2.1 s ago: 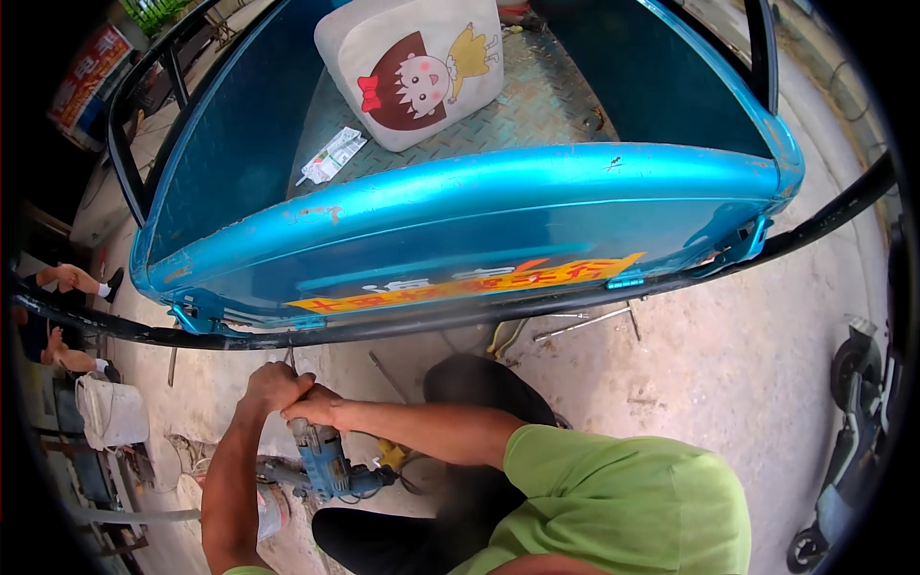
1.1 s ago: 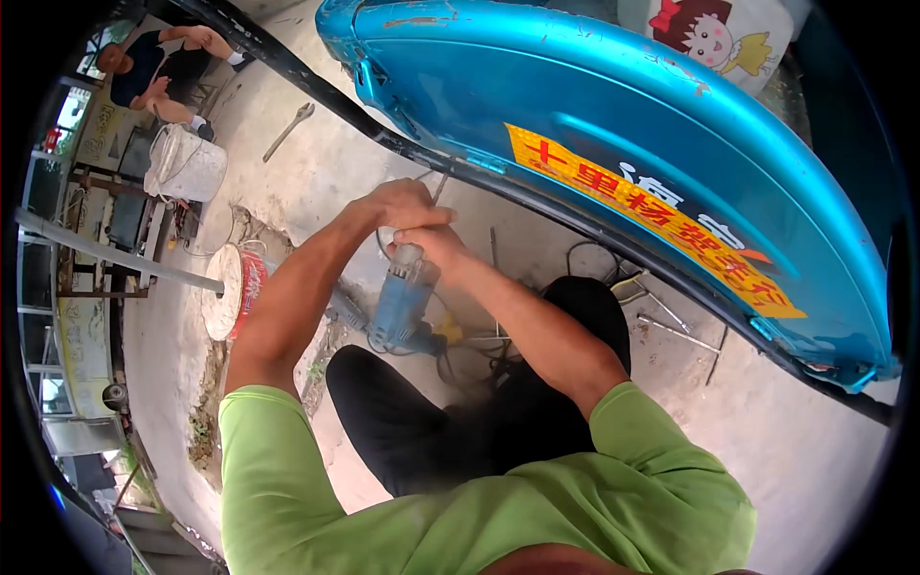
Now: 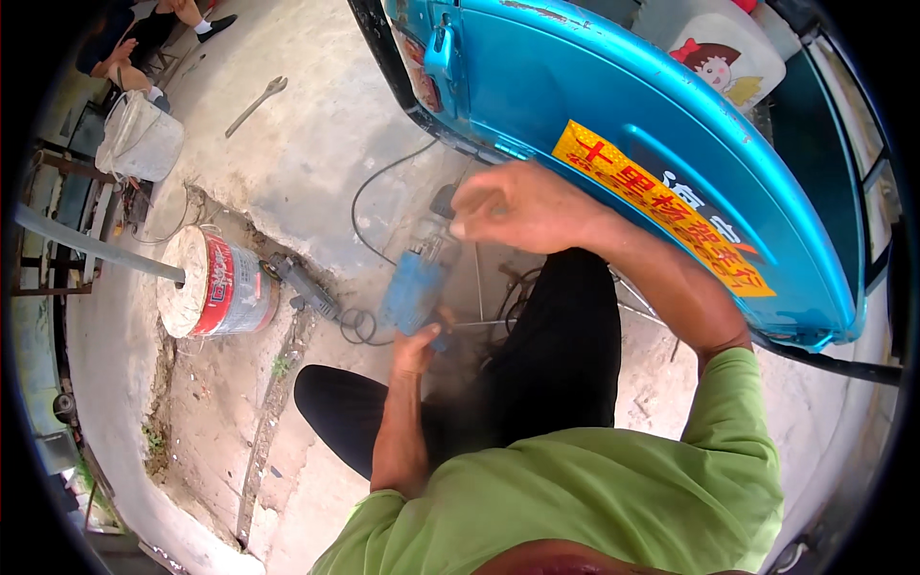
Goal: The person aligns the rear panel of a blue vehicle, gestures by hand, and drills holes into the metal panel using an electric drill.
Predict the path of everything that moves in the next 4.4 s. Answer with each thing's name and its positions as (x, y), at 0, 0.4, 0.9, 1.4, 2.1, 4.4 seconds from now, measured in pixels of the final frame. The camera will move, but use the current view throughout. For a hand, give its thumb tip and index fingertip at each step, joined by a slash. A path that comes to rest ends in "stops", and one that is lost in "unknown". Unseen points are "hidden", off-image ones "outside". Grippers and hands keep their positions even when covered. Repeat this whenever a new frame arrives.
left hand: (439, 328)/(439, 299) (444, 325)/(443, 299) (442, 331)/(447, 305) (450, 333)/(459, 305) (445, 346)/(454, 319) (447, 332)/(453, 316)
right hand: (454, 217)/(464, 200) outside outside/(338, 3) stops

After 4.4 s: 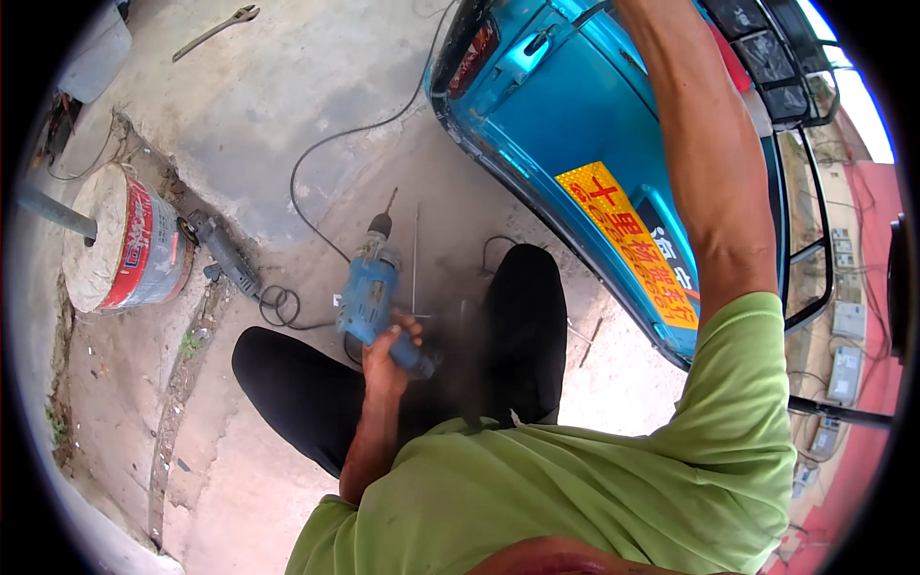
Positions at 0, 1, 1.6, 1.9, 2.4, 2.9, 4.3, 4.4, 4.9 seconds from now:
blue corded electric drill: (371, 290) (341, 291) (340, 288) (344, 281) (339, 275) (345, 281) (382, 285) stops
left hand: (395, 331)/(396, 312) (368, 323)/(371, 305) (370, 318)/(371, 299) (372, 313)/(375, 294) (368, 311)/(372, 289) (368, 328)/(371, 303) (393, 342)/(402, 314) (397, 338)/(406, 310) (399, 338)/(409, 309)

